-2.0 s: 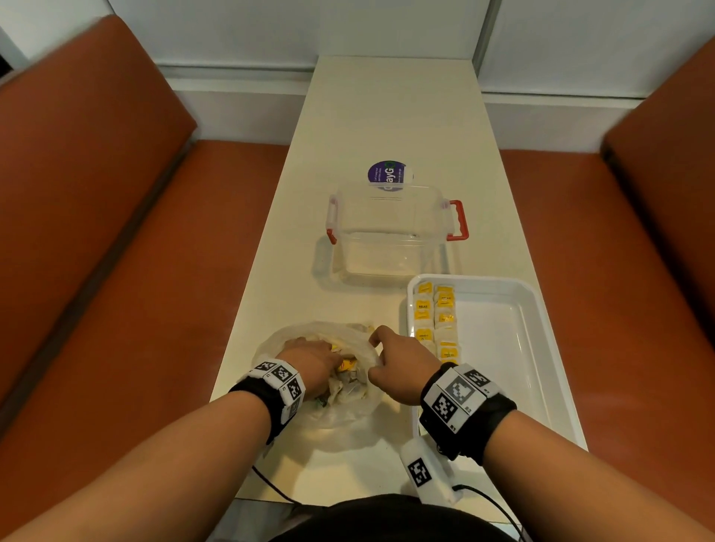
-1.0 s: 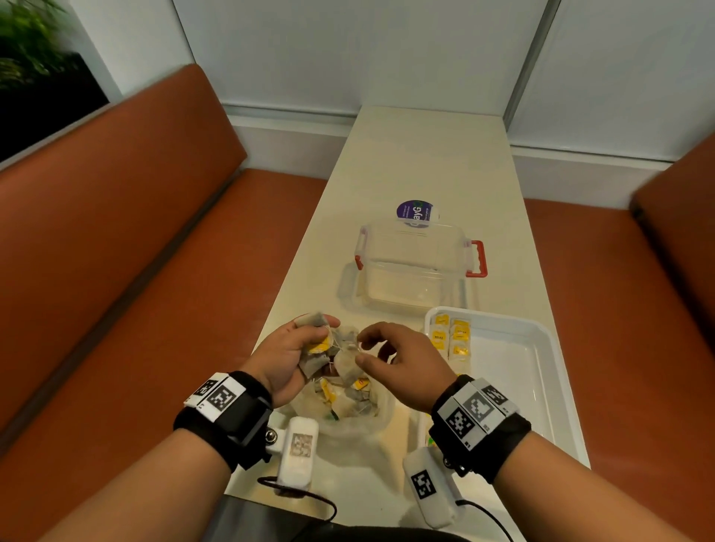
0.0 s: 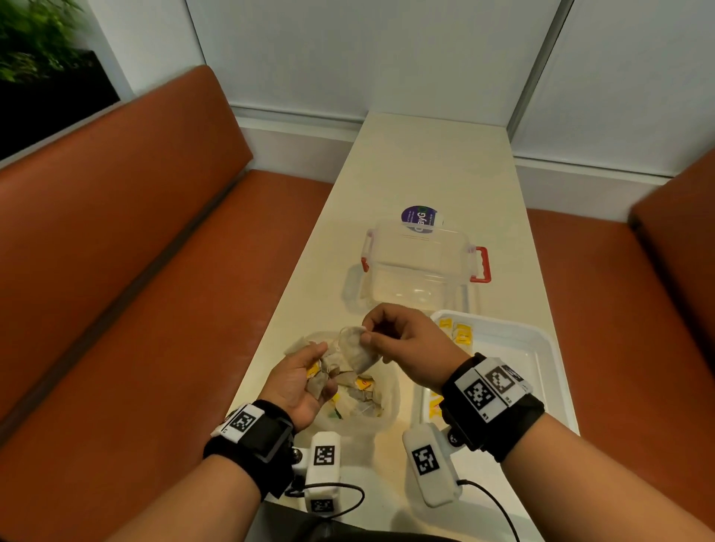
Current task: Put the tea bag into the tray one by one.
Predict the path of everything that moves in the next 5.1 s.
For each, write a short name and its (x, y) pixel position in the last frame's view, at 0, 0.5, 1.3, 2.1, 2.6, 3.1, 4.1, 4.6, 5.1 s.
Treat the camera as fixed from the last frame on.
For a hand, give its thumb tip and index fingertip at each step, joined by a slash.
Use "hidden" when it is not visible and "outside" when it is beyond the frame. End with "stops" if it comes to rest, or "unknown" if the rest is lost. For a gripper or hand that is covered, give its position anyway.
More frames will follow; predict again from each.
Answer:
tea bag with yellow tag: (355, 350) (386, 311) (433, 326) (461, 422) (458, 415) hidden hidden hidden hidden
tea bag with yellow tag: hidden hidden hidden hidden hidden (376, 360) (380, 354) (401, 355) (408, 365)
bunch of tea bags: (316, 370) (364, 328) (393, 335) (369, 356) (369, 362) (362, 372) (362, 364) (358, 355) (381, 343)
left hand: (329, 347)/(331, 348) (381, 325)/(382, 311) (406, 329)/(409, 328) (381, 353)/(384, 354) (382, 362)/(383, 367) (371, 336)/(378, 344) (371, 327)/(381, 334) (378, 345)/(383, 354) (400, 348)/(404, 352)
right hand: (362, 338)/(363, 337) (393, 310)/(396, 312) (440, 317)/(440, 317) (469, 420)/(468, 419) (468, 414)/(471, 408) (388, 346)/(393, 362) (391, 339)/(389, 353) (406, 336)/(404, 343) (409, 339)/(407, 327)

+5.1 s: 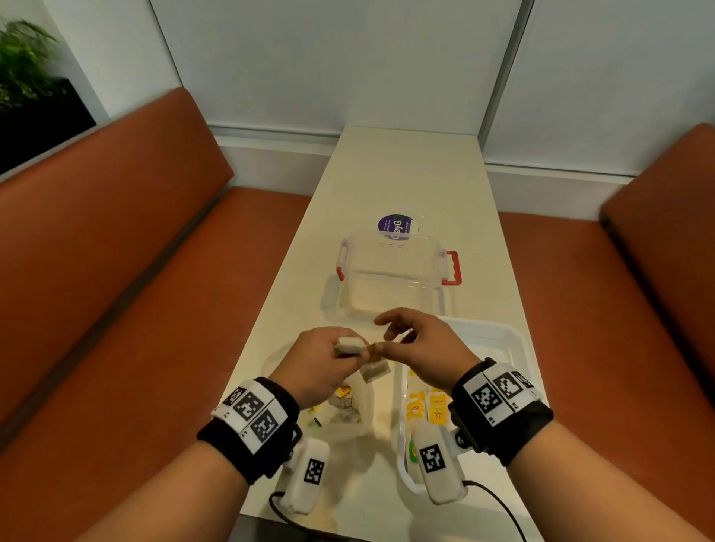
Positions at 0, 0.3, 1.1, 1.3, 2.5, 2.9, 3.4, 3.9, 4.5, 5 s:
tea bag with yellow tag: (375, 368) (381, 364) (416, 379) (441, 422) stops
tea bag with yellow tag: hidden hidden hidden hidden hidden (345, 374) (343, 373) (375, 338) (379, 342) (421, 367)
bunch of tea bags: (350, 348) (354, 347) (371, 364) (366, 372) (343, 361) (343, 392) (344, 397) hidden hidden hidden
left hand: (368, 352)/(372, 355) (372, 350)/(369, 357) (385, 373)/(388, 372) (379, 381)/(380, 383) (369, 358)/(362, 373) (339, 337)/(365, 361) (340, 339)/(364, 362) (357, 340)/(342, 362) (377, 341)/(383, 347) (412, 379)/(412, 373)
right hand: (375, 342)/(374, 330) (379, 344)/(378, 339) (418, 369)/(417, 367) (437, 408)/(436, 405) (440, 386)/(447, 384) (361, 371)/(357, 363) (352, 376)/(345, 372) (377, 329)/(382, 339) (377, 340)/(374, 323) (416, 359)/(412, 359)

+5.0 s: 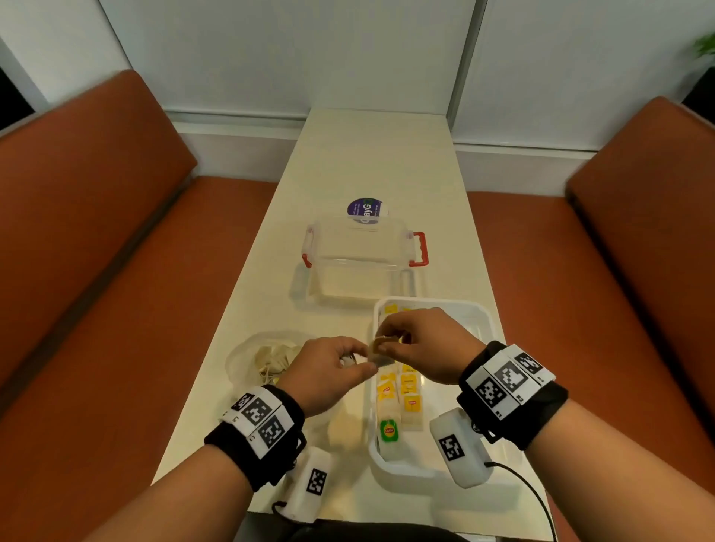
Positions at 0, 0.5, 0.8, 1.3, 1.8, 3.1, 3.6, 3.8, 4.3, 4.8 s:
tea bag with yellow tag: (381, 350) (422, 416) (410, 423) (409, 414) (416, 412) stops
tea bag with yellow tag: hidden hidden hidden hidden (355, 377) (387, 342) (387, 341) (386, 365) (394, 358) (406, 374)
left hand: (376, 362)/(376, 356) (384, 418)/(362, 430) (382, 422)/(362, 426) (381, 422)/(364, 415) (340, 326)/(368, 367) (381, 366)/(373, 349) (375, 353)/(373, 363) (374, 356)/(380, 368) (363, 342)/(362, 355) (395, 383)/(386, 381)
right hand: (378, 342)/(375, 343) (423, 411)/(416, 409) (412, 418)/(407, 413) (411, 405)/(409, 405) (390, 366)/(389, 361) (398, 335)/(400, 339) (403, 331)/(406, 333) (390, 355)/(394, 344) (396, 345)/(396, 348) (405, 363)/(399, 362)

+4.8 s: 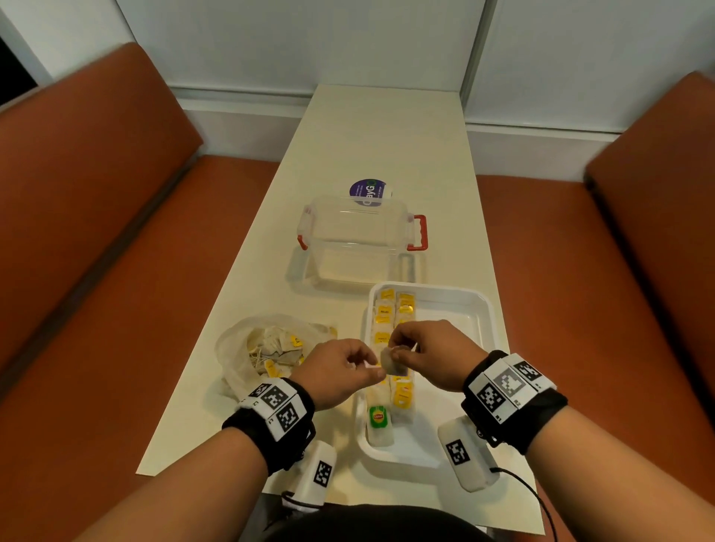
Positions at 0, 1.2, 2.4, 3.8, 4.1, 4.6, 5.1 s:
tea bag with yellow tag: (392, 361) (403, 412) (404, 415) hidden hidden hidden hidden
tea bag with yellow tag: hidden hidden (361, 349) (402, 428) (401, 429) (403, 429) hidden
left hand: (383, 370)/(374, 367) (373, 390)/(355, 391) (375, 354)/(376, 365) (369, 404)/(350, 408) (370, 405)/(350, 406) (360, 375)/(349, 374) (259, 366)/(212, 335)
right hand: (394, 349)/(388, 349) (404, 405)/(406, 403) (364, 343)/(364, 340) (402, 426)/(396, 425) (404, 422)/(397, 424) (399, 377)/(408, 378) (303, 354)/(327, 328)

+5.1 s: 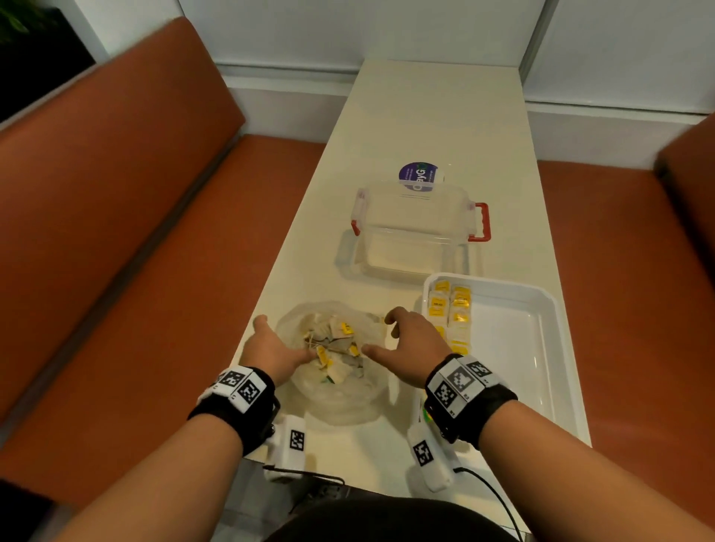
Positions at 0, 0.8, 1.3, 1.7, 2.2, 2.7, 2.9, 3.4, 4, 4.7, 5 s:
tea bag with yellow tag: hidden hidden hidden hidden hidden (328, 323) (326, 320) (344, 308) (373, 274) (448, 288) (496, 305)
tea bag with yellow tag: hidden hidden hidden hidden hidden (314, 306) (311, 302) (310, 303) (354, 281) (381, 289) (359, 292)
left hand: (314, 352)/(267, 317) (330, 335)/(325, 336) (344, 325)/(334, 325) (343, 330)/(337, 331) (342, 334)/(333, 331) (326, 310)/(339, 313) (324, 303)/(336, 309) (315, 293)/(334, 300) (371, 280)/(372, 295) (400, 290)/(403, 293) (377, 291)/(379, 295)
right hand: (362, 345)/(384, 319) (363, 319)/(369, 303) (366, 316)/(370, 300) (366, 314)/(368, 299) (366, 321)/(369, 305) (363, 317)/(368, 303) (354, 293)/(360, 285) (351, 298)/(357, 308) (377, 278)/(378, 283) (454, 291)/(452, 297) (503, 304)/(499, 308)

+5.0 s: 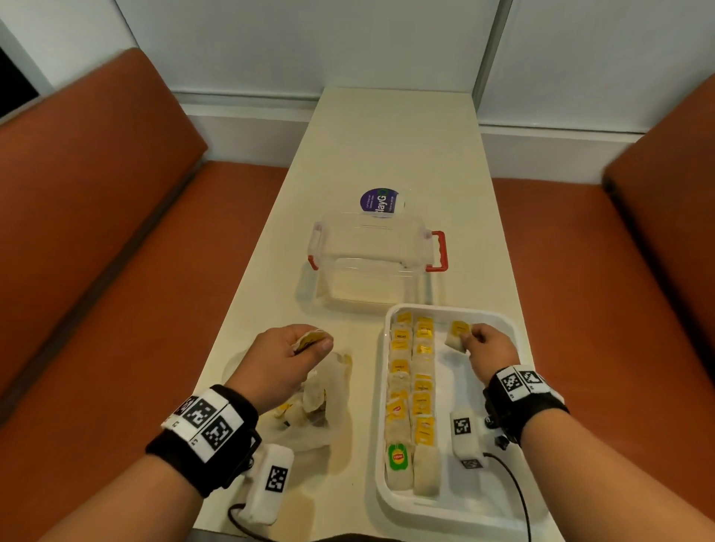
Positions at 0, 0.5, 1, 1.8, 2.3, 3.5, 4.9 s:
tea bag with yellow tag: (457, 335) (444, 332) (444, 330) (442, 330) hidden hidden hidden
tea bag with yellow tag: (309, 340) (302, 348) (300, 351) (328, 353) (362, 344) (396, 331) hidden
grey-white tea bag: hidden hidden hidden hidden hidden (373, 353) (323, 350)
left hand: (328, 338)/(331, 341) (320, 344)/(325, 347) (316, 349)/(321, 351) (355, 373)/(351, 372) (359, 355)/(365, 352) (373, 339)/(384, 340) (317, 335)/(325, 350)
right hand: (464, 333)/(461, 338) (451, 328)/(445, 328) (448, 325)/(450, 327) (331, 345)/(333, 340) (357, 332)/(354, 330) (399, 341)/(396, 343) (430, 316)/(434, 317)

